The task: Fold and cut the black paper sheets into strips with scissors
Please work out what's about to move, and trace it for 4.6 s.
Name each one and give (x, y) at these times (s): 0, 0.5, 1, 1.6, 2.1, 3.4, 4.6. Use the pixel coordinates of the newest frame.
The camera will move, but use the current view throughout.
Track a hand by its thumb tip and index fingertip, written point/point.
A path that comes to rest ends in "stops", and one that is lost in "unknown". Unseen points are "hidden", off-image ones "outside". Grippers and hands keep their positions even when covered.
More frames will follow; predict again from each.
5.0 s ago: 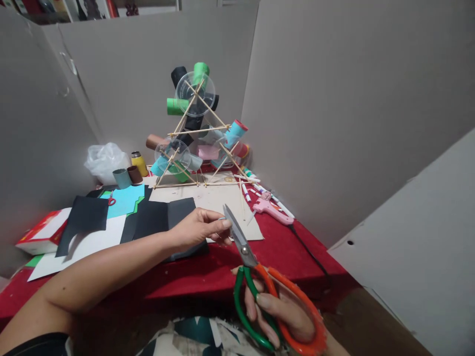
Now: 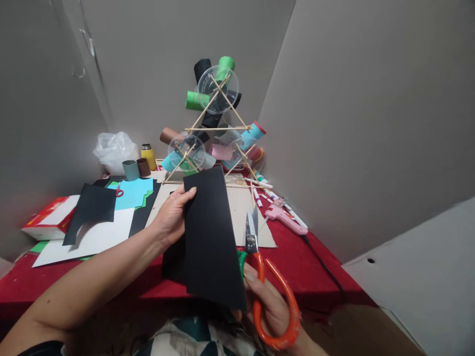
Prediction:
large scissors with green and orange handles: (256, 267) (266, 265) (288, 308) (306, 317) (288, 310) (267, 298) (264, 296)
folded black paper sheet: (206, 237) (195, 228) (194, 234) (195, 220) (192, 215) (196, 217) (197, 217)
left hand: (199, 190)/(200, 186) (185, 183)/(185, 175) (198, 207)/(192, 191) (225, 264)/(229, 235) (217, 241)/(215, 240) (213, 246)/(217, 245) (213, 247)/(218, 244)
right hand: (242, 271)/(229, 273) (255, 272)/(240, 274) (294, 301)/(277, 337) (300, 304)/outside (282, 293)/(274, 342) (265, 285)/(263, 332) (266, 284)/(264, 320)

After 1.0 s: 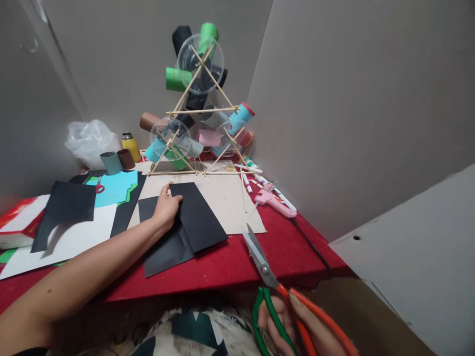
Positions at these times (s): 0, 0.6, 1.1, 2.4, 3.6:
large scissors with green and orange handles: (276, 295) (294, 300) (276, 297) (255, 286) (253, 285)
folded black paper sheet: (182, 227) (180, 214) (177, 208) (182, 210) (182, 210)
left hand: (184, 199)/(177, 183) (213, 256)/(217, 226) (205, 233)/(203, 232) (201, 238)/(205, 237) (200, 240)/(206, 236)
right hand: (282, 287)/(266, 324) (288, 288)/(291, 349) (270, 279)/(262, 331) (254, 272)/(252, 323) (255, 272)/(252, 311)

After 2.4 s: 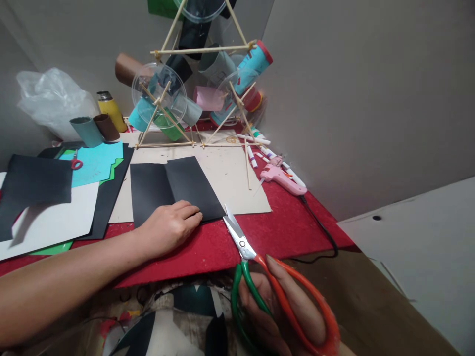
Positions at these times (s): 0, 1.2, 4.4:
folded black paper sheet: (174, 190) (174, 189) (177, 200)
left hand: (196, 222)/(201, 219) (196, 223)/(202, 218) (167, 123)/(161, 129)
right hand: (256, 256)/(255, 313) (258, 256)/(256, 303) unknown

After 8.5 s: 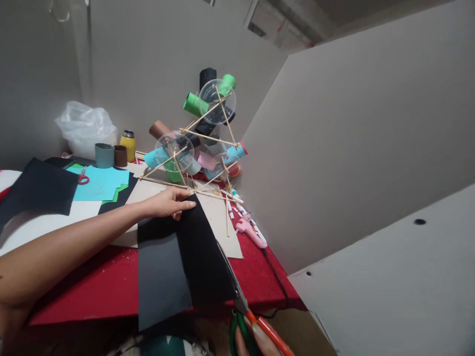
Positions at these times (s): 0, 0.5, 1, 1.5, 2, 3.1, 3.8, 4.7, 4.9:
large scissors with green and orange handles: hidden hidden (243, 296) (213, 241) (218, 236) (218, 240) (219, 241) (218, 239) (219, 236)
folded black paper sheet: (182, 259) (183, 265) (179, 251) (160, 225) (168, 234) stops
left hand: (197, 206)/(187, 210) (199, 212)/(191, 215) (196, 199)/(184, 204) (169, 171)/(158, 179) (174, 178)/(163, 186) (171, 174)/(164, 186) (170, 177)/(167, 187) (170, 178)/(165, 189) (169, 177)/(163, 188)

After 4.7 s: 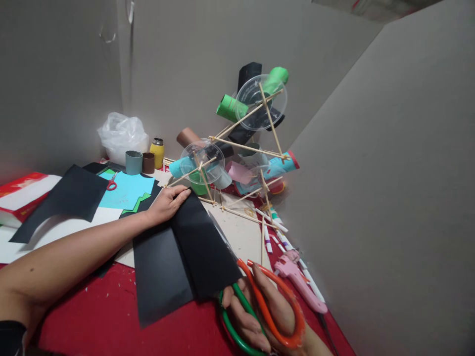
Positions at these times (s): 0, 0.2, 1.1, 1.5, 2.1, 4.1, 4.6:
large scissors with green and orange handles: (245, 275) (247, 272) (249, 274) (248, 277) (254, 265) (261, 273) (261, 273)
folded black paper sheet: (183, 255) hidden hidden hidden (85, 318) hidden hidden
small red-handled scissors: (111, 183) (111, 183) (111, 183) (111, 183) (111, 183) hidden (127, 167)
left hand: (190, 192)/(184, 203) (189, 191)/(182, 202) (187, 190)/(180, 202) (187, 190)/(180, 202) (184, 198)/(180, 206) (135, 167)/(133, 163) (138, 148)/(134, 152)
right hand: (245, 264)/(223, 306) (245, 262)/(226, 307) (244, 266)/(233, 313) (245, 271)/(234, 315) (249, 273)/(253, 281) unknown

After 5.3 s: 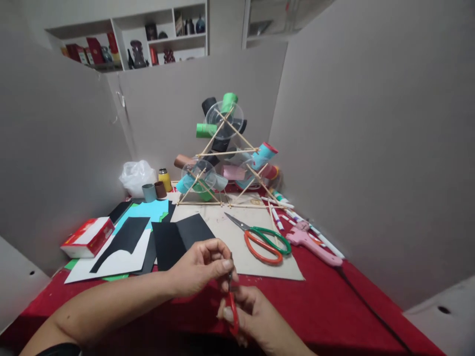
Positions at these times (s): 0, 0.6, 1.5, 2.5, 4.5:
folded black paper sheet: (182, 237) (192, 250) (183, 265) (173, 226) (216, 237)
small red-handled scissors: (232, 302) (259, 289) (218, 245) (212, 227) hidden
left hand: (233, 259)/(227, 260) (178, 229)/(175, 225) (185, 237)/(177, 230) (179, 219)/(178, 213) (192, 224)/(196, 219)
right hand: (222, 309)/(223, 315) (250, 295)/(252, 311) (210, 242)/(218, 253) (204, 233)/(201, 225) unknown

